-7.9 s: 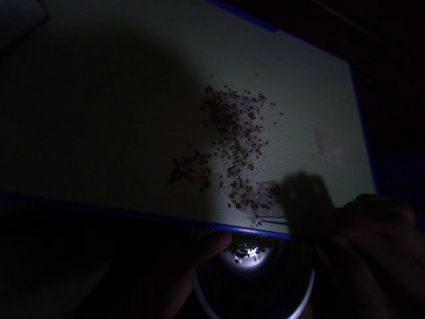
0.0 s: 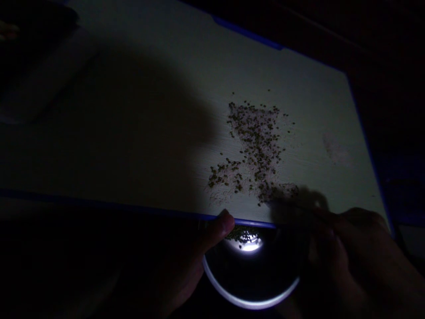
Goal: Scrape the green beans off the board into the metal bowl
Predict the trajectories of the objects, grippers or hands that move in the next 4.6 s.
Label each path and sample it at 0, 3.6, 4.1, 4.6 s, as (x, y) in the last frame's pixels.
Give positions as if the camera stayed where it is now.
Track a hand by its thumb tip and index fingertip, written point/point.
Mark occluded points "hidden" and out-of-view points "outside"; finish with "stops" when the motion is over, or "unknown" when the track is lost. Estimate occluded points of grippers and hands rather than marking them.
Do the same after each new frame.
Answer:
metal bowl: (251, 261) hidden (243, 267) (237, 263)
small scraping knife: (296, 206) (269, 205) (265, 212) (281, 186)
green beans: (256, 151) (256, 150) (254, 146) (253, 142)
right hand: (307, 243)/(310, 227) (282, 241)/(280, 226) (288, 240)/(283, 236) (296, 209)/(291, 187)

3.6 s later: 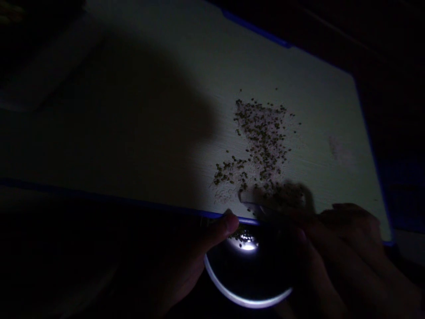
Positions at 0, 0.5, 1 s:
small scraping knife: (272, 205) (269, 212) (286, 187)
right hand: (284, 241)/(284, 226) (290, 240)/(287, 237) (300, 210)/(297, 188)

